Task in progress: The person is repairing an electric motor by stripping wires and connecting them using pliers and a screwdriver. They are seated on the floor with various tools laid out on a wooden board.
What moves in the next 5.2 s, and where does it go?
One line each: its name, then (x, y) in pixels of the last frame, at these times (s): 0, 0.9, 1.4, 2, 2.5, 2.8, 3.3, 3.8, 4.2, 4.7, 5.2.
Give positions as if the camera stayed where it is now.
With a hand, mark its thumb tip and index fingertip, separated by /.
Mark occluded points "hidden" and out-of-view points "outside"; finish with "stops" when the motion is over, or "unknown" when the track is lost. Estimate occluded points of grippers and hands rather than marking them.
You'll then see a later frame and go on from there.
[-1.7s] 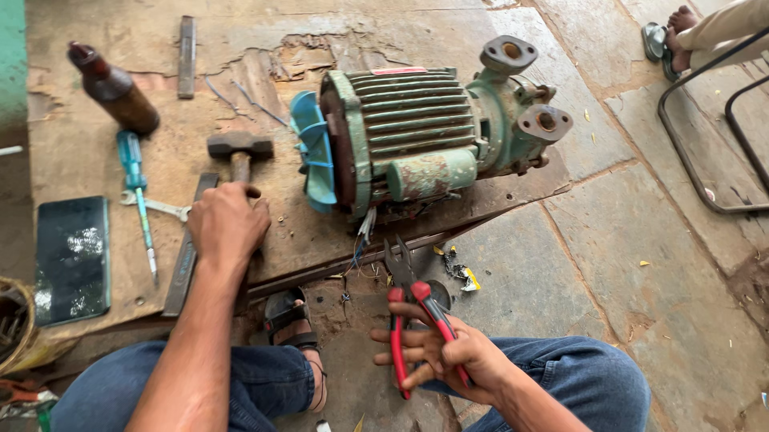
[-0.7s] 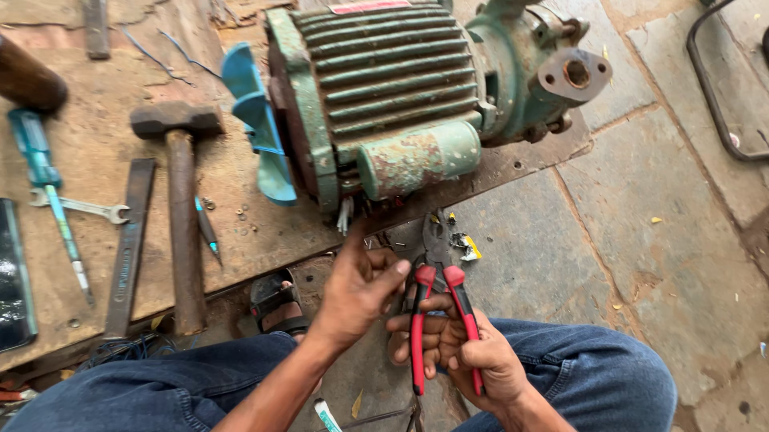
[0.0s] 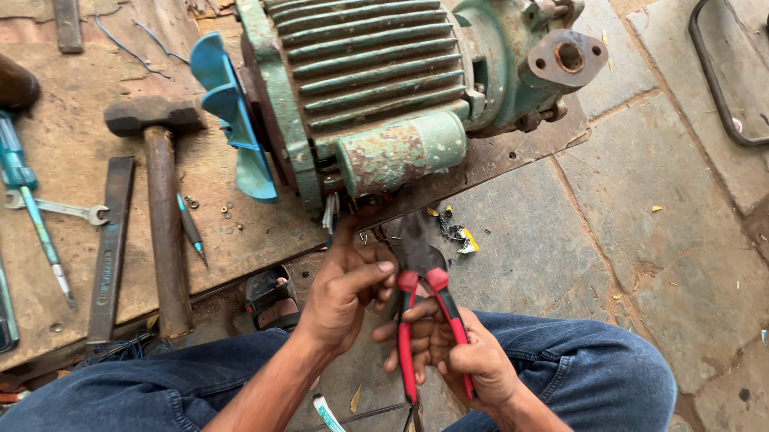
red-handled pliers: (425, 293) (483, 172) (495, 171) stops
left hand: (389, 269)/(379, 209) (375, 265)/(381, 222) (336, 238)/(366, 222) (338, 234)/(368, 222) (336, 234)/(367, 228) (335, 230)/(362, 224) (334, 231)/(369, 227) (334, 230)/(364, 229) (335, 229)/(360, 224) stops
right hand: (446, 367)/(407, 313) (463, 194)/(489, 182) (402, 207)/(380, 209) (403, 210)/(381, 211) (387, 218)/(365, 220) (369, 219)/(367, 219) (369, 216)/(357, 225) (377, 216)/(363, 222) (369, 221)/(372, 216) (373, 217)/(378, 210) (362, 231)/(380, 214)

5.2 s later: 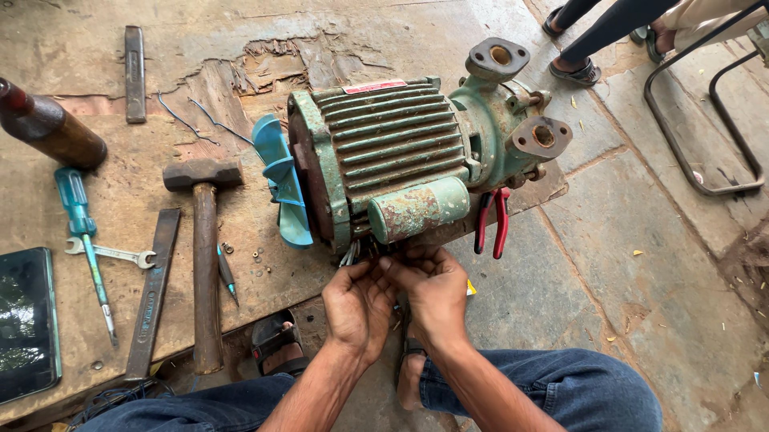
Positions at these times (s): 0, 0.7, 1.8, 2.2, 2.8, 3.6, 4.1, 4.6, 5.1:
right hand: (384, 264)/(398, 250) (386, 263)/(390, 253) (385, 256)/(390, 253) (395, 249)/(383, 255) (397, 250)/(381, 262) (398, 252)/(381, 263) (391, 258)/(390, 265) (396, 250)/(382, 259) (388, 255)/(389, 255)

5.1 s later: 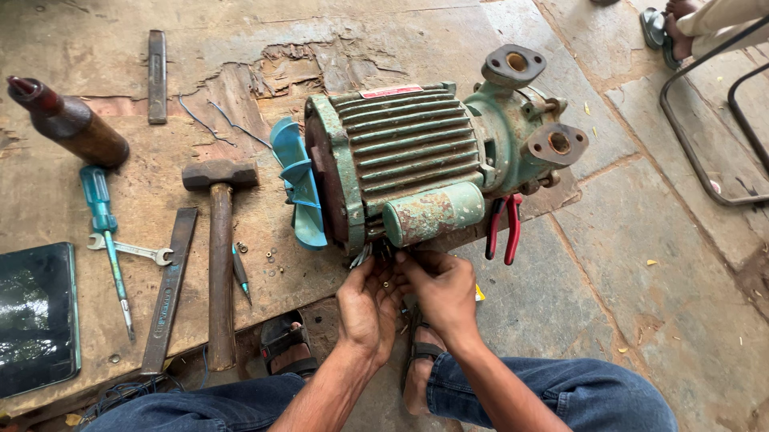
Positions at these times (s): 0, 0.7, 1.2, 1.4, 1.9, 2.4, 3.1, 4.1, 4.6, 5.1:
left hand: (366, 259)/(393, 252) (368, 261)/(393, 257) (266, 276)/(276, 291) (255, 263)/(255, 269) (263, 253)/(268, 250) (279, 262)/(270, 241) (321, 259)/(313, 253) (332, 255)/(323, 250) (201, 221)/(189, 202) (148, 224)/(133, 200)
right hand: (400, 256)/(401, 257) (393, 275)/(398, 261) (402, 260)/(411, 252) (399, 256)/(407, 246) (405, 253)/(415, 246) (406, 249)/(416, 243) (406, 248)/(418, 243) (409, 250)/(417, 242) (343, 302)/(349, 286) (295, 258)/(298, 247)

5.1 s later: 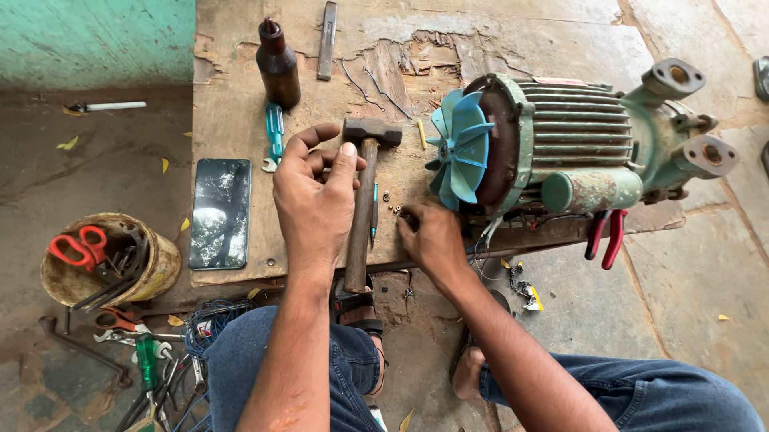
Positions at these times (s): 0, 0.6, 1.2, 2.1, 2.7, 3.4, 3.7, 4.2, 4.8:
red-handled pliers: (607, 230) (607, 230) (590, 218) (629, 268) (662, 265) (614, 265) (601, 233) (597, 227) (597, 227)
left hand: (351, 149)/(336, 130) (415, 177)/(414, 179) (505, 233)/(499, 237) (545, 270)/(516, 239) (557, 274)/(528, 238) (550, 265)/(530, 241) (552, 265)/(529, 238) (537, 270)/(521, 247) (501, 269)/(503, 263)
right hand: (401, 222)/(402, 214) (541, 299)/(542, 294) (565, 242)/(581, 247) (600, 296)/(601, 284) (598, 303)/(602, 283) (590, 291)/(581, 273) (575, 248)/(595, 245) (576, 248)/(579, 242) (515, 243)/(525, 234)

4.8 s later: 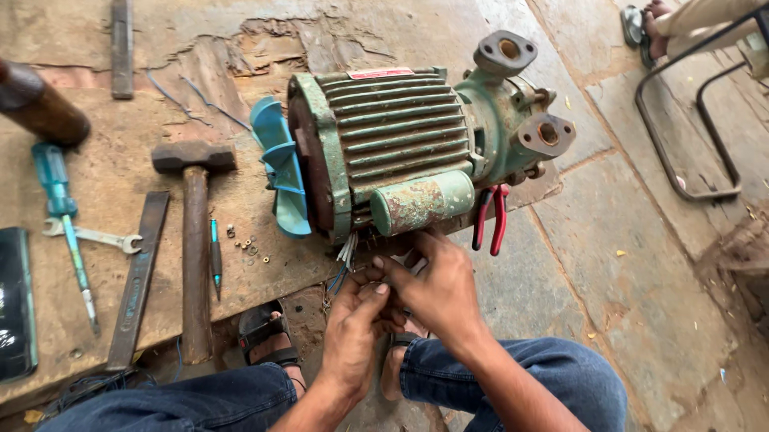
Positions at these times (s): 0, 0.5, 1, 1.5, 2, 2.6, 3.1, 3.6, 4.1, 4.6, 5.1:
left hand: (382, 288)/(389, 276) (400, 322)/(407, 320) (399, 323)/(405, 321) (398, 319)/(405, 319) (405, 318)/(413, 319) (400, 319)/(407, 321) stops
right hand: (384, 261)/(398, 246) (385, 267)/(399, 245) (391, 262)/(403, 241) (405, 234)/(385, 241) (395, 244)/(406, 232) (407, 231)/(390, 235) (402, 235)/(395, 239) (393, 239)/(405, 233) (404, 236)/(394, 240) (396, 246)/(401, 250) (394, 244)/(395, 238)

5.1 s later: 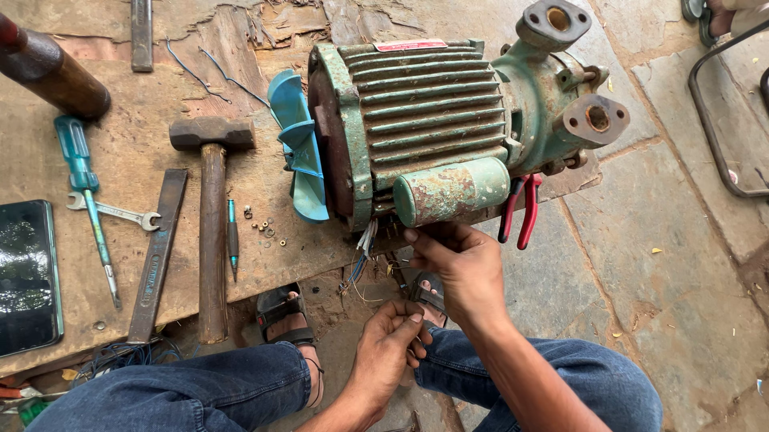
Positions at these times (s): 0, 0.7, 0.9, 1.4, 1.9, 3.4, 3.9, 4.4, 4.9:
left hand: (416, 315)/(423, 316) (418, 318)/(424, 318) (421, 320)/(424, 320) (374, 304)/(383, 294) (275, 243)/(265, 237) (405, 286)/(399, 232) (406, 271)/(398, 231) (409, 267)/(400, 230) (407, 265)/(404, 238)
right hand: (415, 236)/(417, 229) (416, 236)/(415, 228) (414, 236)/(416, 228) (387, 299)/(384, 274) (415, 231)/(439, 229) (419, 238)/(428, 231) (420, 249)/(429, 244) (419, 249)/(427, 240) (422, 248)/(429, 237)

